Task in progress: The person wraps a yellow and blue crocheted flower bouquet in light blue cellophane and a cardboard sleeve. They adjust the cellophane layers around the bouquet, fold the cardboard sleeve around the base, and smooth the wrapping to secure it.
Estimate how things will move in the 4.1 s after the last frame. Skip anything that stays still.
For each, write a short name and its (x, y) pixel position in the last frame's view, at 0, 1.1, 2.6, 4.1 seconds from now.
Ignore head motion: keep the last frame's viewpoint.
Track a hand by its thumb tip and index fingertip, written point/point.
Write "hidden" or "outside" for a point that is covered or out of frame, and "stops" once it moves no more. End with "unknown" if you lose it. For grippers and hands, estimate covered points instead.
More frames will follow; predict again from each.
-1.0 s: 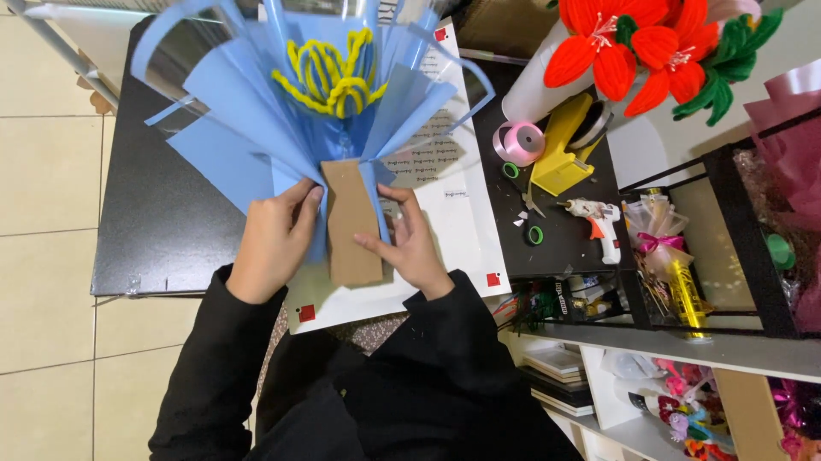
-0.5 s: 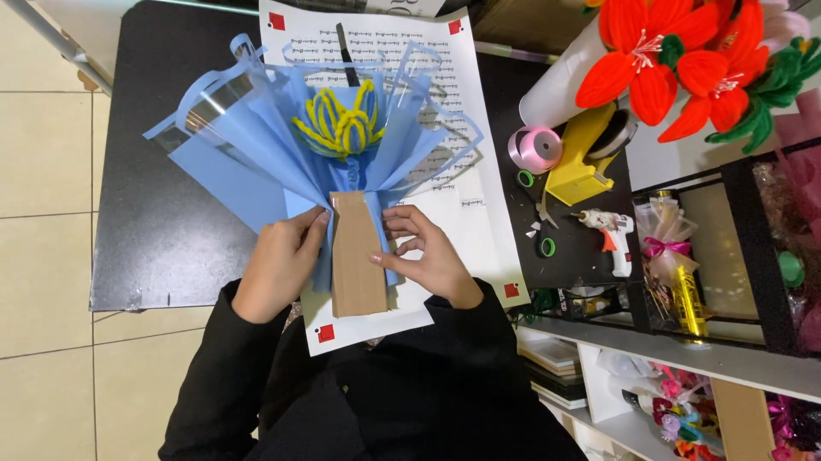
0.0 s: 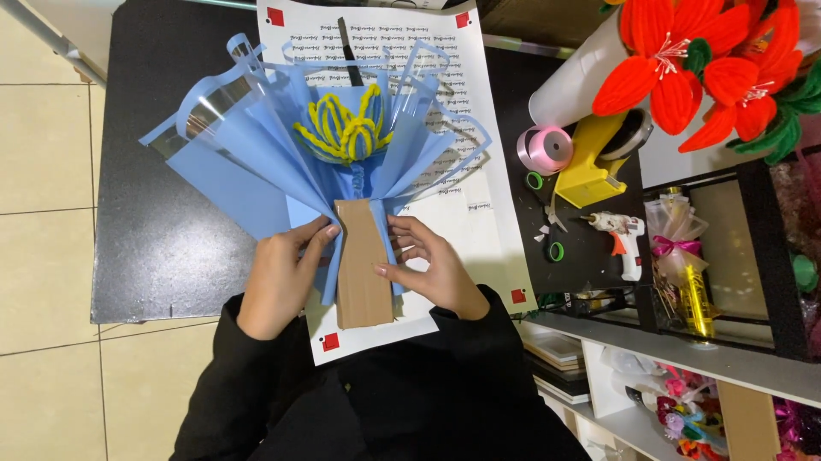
yellow and blue flower bouquet in light blue wrap with cardboard base: (353, 175) (363, 179) (368, 194) (367, 204)
left hand: (334, 227)/(328, 220) (335, 214)/(337, 214) (343, 243)/(341, 211) (346, 247)/(321, 205)
right hand: (379, 272)/(386, 218) (378, 284)/(393, 229) (378, 301)/(397, 256) (374, 311)/(391, 264)

